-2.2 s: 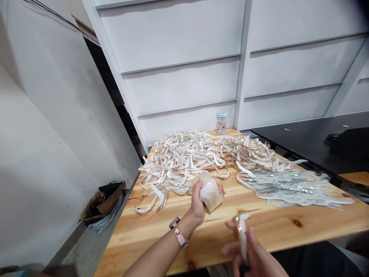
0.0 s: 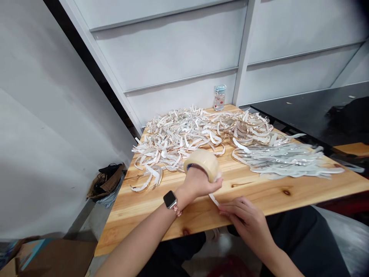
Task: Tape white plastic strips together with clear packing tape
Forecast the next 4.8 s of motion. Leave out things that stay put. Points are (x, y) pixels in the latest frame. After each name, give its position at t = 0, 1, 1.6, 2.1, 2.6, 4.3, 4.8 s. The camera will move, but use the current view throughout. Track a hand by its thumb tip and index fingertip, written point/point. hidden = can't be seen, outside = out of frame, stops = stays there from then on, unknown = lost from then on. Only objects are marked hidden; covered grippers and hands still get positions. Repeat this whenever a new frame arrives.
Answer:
roll of clear packing tape: (202, 164) (196, 166) (195, 167) (197, 168) (196, 168) hidden hidden
curved white plastic strip: (214, 200) (239, 115) hidden hidden hidden hidden hidden
pair of wavy white and silver strips: hidden hidden hidden hidden (202, 113) (239, 186) (229, 191)
left hand: (221, 182)/(218, 170) (216, 177)/(214, 170) (214, 179)/(213, 170) (214, 180)/(212, 170) (215, 181)/(210, 174) unknown
right hand: (225, 210)/(218, 210) (243, 112)/(241, 115) (196, 146)/(196, 140) (193, 140)/(192, 135) (204, 109)/(202, 109) (259, 204)/(259, 188) (239, 222)/(229, 205)

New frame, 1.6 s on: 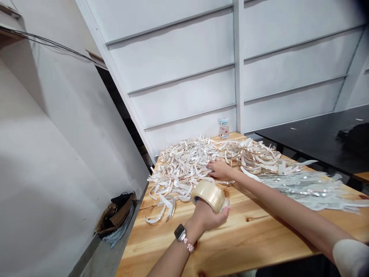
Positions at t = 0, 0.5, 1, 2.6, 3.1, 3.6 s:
roll of clear packing tape: (208, 195) (210, 196) (209, 197) hidden hidden (193, 193)
pair of wavy white and silver strips: hidden hidden (210, 143) (256, 218) (247, 224) (248, 222)
right hand: (208, 174)/(207, 167) (204, 167)/(203, 162) (212, 140)/(210, 139) (282, 241)/(279, 222) (263, 265)/(249, 242) (274, 226)/(257, 226)

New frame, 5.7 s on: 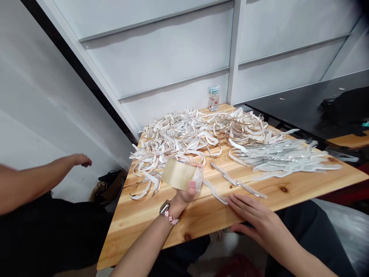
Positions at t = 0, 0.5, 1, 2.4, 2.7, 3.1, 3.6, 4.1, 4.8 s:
roll of clear packing tape: hidden (180, 175) hidden (204, 169) (200, 169) (194, 169) (185, 168) (188, 169) (202, 171)
pair of wavy white and silver strips: (229, 187) (235, 175) (231, 180) (229, 199) (227, 207) (222, 204) stops
right hand: (233, 223)/(227, 202) (250, 179)/(247, 169) (238, 190)/(236, 179) (239, 220)/(230, 213) (236, 225)/(229, 224) (240, 224)/(230, 225) stops

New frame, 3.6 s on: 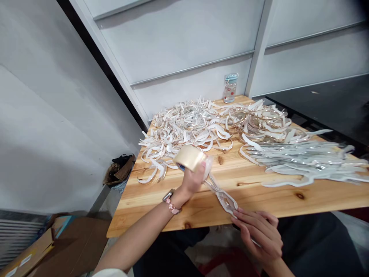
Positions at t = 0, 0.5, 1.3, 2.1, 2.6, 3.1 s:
roll of clear packing tape: (191, 158) (194, 161) (208, 163) (208, 169) (202, 163) (196, 158)
pair of wavy white and silver strips: (226, 201) (226, 202) (227, 201) (231, 205) (228, 199) (223, 191)
left hand: (206, 162)/(206, 155) (208, 165)/(210, 158) (228, 186)/(225, 177) (225, 190)/(224, 178) unknown
right hand: (244, 221)/(234, 222) (242, 221)/(232, 223) (243, 220)/(233, 221) (242, 220)/(233, 221) outside/(233, 246) (221, 220)/(224, 213)

